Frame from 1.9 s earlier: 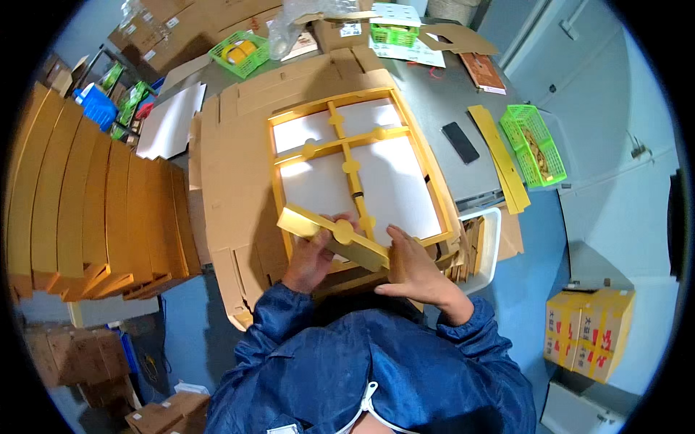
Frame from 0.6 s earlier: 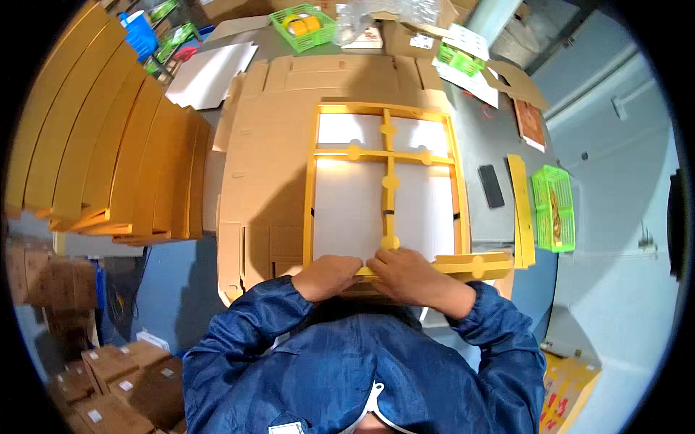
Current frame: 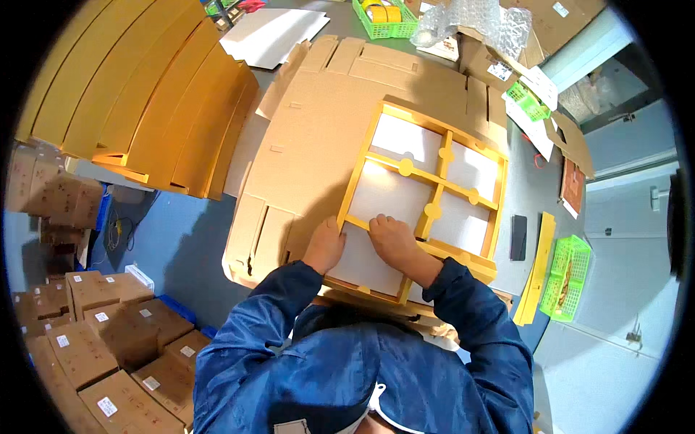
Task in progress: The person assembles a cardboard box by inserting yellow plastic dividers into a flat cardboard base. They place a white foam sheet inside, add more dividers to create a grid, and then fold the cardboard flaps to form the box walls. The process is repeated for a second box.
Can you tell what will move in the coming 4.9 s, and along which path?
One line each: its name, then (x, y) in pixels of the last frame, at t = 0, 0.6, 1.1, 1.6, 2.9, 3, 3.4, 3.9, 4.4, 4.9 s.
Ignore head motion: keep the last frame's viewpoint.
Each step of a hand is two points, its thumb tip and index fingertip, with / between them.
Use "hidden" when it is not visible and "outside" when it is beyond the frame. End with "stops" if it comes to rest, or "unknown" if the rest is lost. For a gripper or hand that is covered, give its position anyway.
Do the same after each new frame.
yellow divider strip: (421, 245) (423, 240) (415, 236) (416, 237) (415, 239) (414, 239) (415, 238) (407, 237) (437, 221) (459, 217)
gold box tray with white liner and dividers: (431, 204) (426, 209) (424, 209) (427, 209) (425, 210) (426, 210) (425, 209) (414, 208) (423, 187) (430, 201)
left hand: (343, 235)/(336, 223) (407, 245)/(412, 232) (421, 257)/(408, 246) (414, 251)/(407, 247) (416, 251)/(410, 245) (413, 251)/(408, 244) (413, 252)/(405, 239) (454, 262)/(454, 261) (487, 236)/(492, 223) (386, 281)/(382, 271)
right hand: (372, 233)/(377, 231) (427, 255)/(439, 240) (427, 245)/(435, 244) (424, 246)/(431, 248) (419, 248)/(426, 246) (420, 248)/(426, 246) (429, 244)/(434, 229) (453, 290)/(456, 294) (484, 247)/(489, 243) (450, 221)/(458, 227)

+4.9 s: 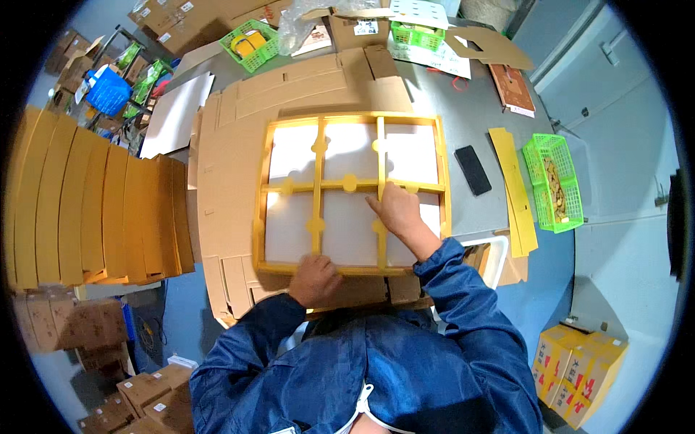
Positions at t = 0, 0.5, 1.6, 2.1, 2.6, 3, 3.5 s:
yellow divider strip: (382, 187) (375, 211) (378, 214) (378, 212) (377, 206) (376, 209) hidden
gold box tray with white liner and dividers: (350, 187) (344, 224) (345, 222) (344, 222) (345, 217) (334, 209) (24, 249)
left hand: (339, 278)/(331, 271) (364, 219)/(362, 216) (368, 223)/(366, 216) (366, 223)/(364, 210) (291, 308)/(285, 296) (276, 288)/(266, 263) (79, 396)/(49, 331)
right hand: (374, 196)/(388, 196) (375, 222)/(385, 222) (388, 214)/(378, 206) (390, 213)/(375, 196) (451, 250)/(456, 240) (460, 241)/(454, 227) (523, 225)/(519, 163)

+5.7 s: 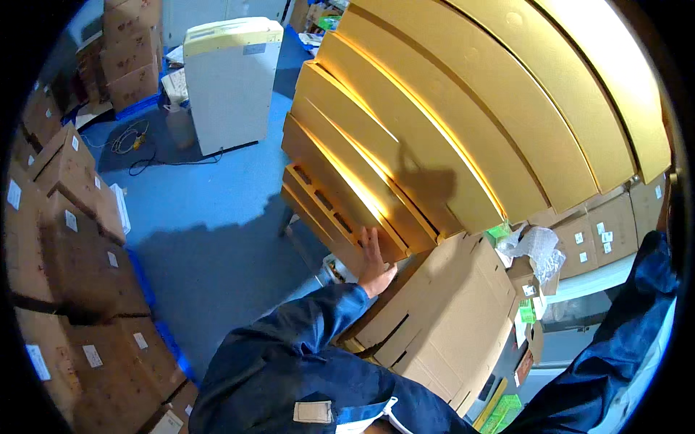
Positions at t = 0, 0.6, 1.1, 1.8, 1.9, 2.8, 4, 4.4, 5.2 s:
gold box tray with white liner and dividers: (619, 60) (598, 38) outside hidden hidden hidden hidden hidden hidden
left hand: (393, 261)/(373, 227) (436, 247)/(428, 209) (467, 224)/(488, 183) (546, 174)/(575, 125) unknown

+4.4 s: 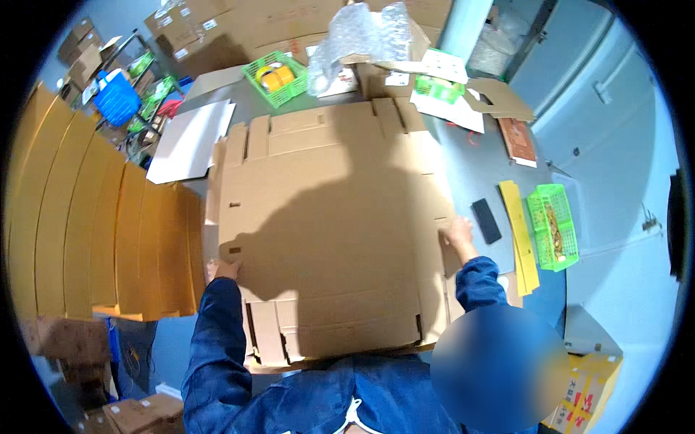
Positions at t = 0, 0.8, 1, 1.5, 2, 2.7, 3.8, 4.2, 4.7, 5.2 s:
gold and brown foldable cardboard box: (335, 222) (321, 232) (334, 232) (330, 244) (336, 258) (338, 249) (327, 251) (329, 267) (327, 274) (312, 272)
left hand: (240, 262)/(217, 259) (237, 242)/(240, 237) (252, 243)/(248, 243) (260, 291)/(258, 269) (250, 324)/(273, 314) (296, 308)/(294, 303) (322, 309)/(312, 300) (342, 305)/(339, 288) (354, 310)/(359, 302) (301, 334)/(297, 318)
right hand: (442, 228)/(451, 224) (440, 204)/(431, 198) (430, 219)/(426, 226) (438, 278)/(436, 257) (452, 311)/(436, 295) (383, 296)/(383, 291) (363, 307)/(364, 302) (369, 304)/(360, 292) (369, 357)/(359, 344) (362, 303)/(373, 295)

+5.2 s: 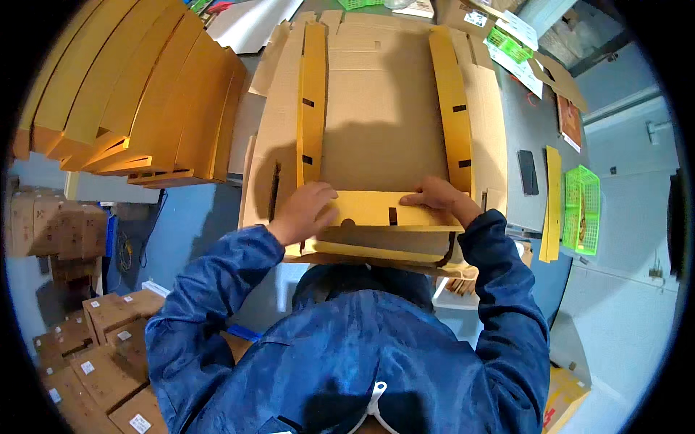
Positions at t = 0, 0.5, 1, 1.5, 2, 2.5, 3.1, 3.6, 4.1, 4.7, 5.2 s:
gold and brown foldable cardboard box: (383, 125) (385, 127) (382, 129) (367, 119) (355, 143) (400, 148) (394, 152) (396, 152) (402, 143) stops
left hand: (333, 213)/(333, 195) (333, 237)/(339, 210) (337, 233)/(341, 220) (393, 257)/(407, 234) (236, 199)/(237, 185) (310, 195)/(320, 194) (303, 213)/(304, 212) (301, 236)/(310, 234) (363, 209)/(358, 202) (387, 202)/(384, 198) (385, 217)/(383, 207)
right hand: (403, 201)/(413, 200) (455, 233)/(453, 212) (444, 225)/(440, 218) (491, 154)/(493, 138) (374, 231)/(373, 231) (457, 241)/(455, 236) (423, 212)/(429, 207) (423, 210)/(431, 206) (423, 214)/(429, 207) (419, 216)/(425, 211) (417, 213)/(423, 210)

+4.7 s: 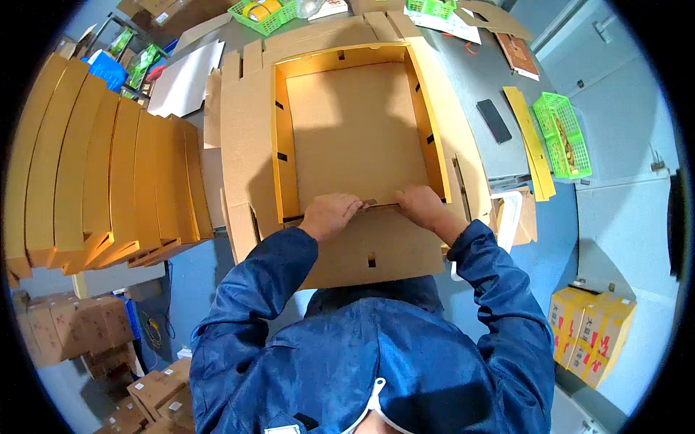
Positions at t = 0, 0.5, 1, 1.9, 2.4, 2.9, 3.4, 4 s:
gold and brown foldable cardboard box: (356, 141) (356, 141) (356, 140) (351, 136) (357, 135) (356, 134) (343, 165) (346, 173)
left hand: (358, 206)/(355, 204) (363, 220)/(359, 212) (365, 199)/(372, 196) (305, 225)/(307, 198) (305, 221)/(310, 213) (298, 218)/(298, 213) (326, 228)/(314, 199) (263, 196)/(257, 195)
right hand: (399, 207)/(402, 200) (395, 204)/(400, 200) (392, 274)/(381, 255) (379, 190)/(380, 186) (421, 213)/(416, 207) (423, 211)/(422, 209) (438, 175)/(443, 147) (443, 186)/(440, 159)

